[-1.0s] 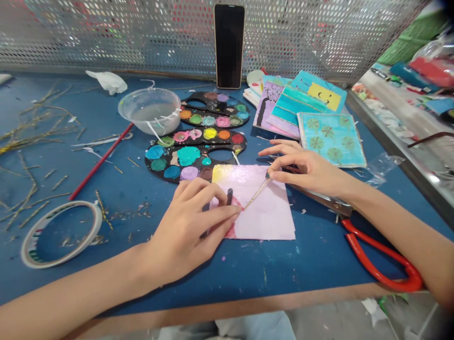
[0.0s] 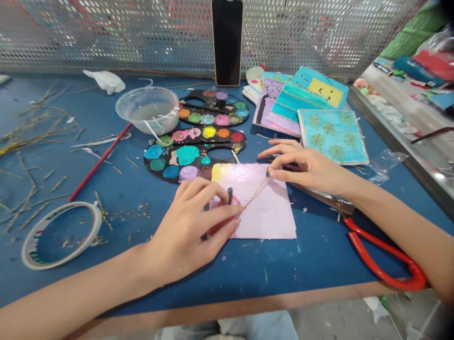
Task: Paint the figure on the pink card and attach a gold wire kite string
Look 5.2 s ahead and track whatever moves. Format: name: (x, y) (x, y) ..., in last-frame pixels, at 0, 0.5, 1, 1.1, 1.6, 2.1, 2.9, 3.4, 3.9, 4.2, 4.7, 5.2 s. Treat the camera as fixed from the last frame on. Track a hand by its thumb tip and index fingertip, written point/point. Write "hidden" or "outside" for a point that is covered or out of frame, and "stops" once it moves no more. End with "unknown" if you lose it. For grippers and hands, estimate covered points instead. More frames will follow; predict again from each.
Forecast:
left hand: (235, 215)/(247, 210) (235, 216)/(247, 208) (234, 216)/(245, 207) (234, 216)/(245, 208) (237, 222)/(251, 209) (238, 221)/(251, 210) (237, 222)/(250, 207) (242, 224)/(250, 208) stops
right hand: (270, 176)/(270, 180) (270, 176)/(270, 181) (271, 176)/(270, 180) (270, 176)/(270, 180) (268, 175)/(270, 180) (269, 174)/(274, 177) (267, 175)/(273, 175) (266, 175)/(271, 175) (265, 175)/(269, 175) (265, 173)/(267, 174) (283, 175)/(273, 185) (279, 176)/(268, 186)

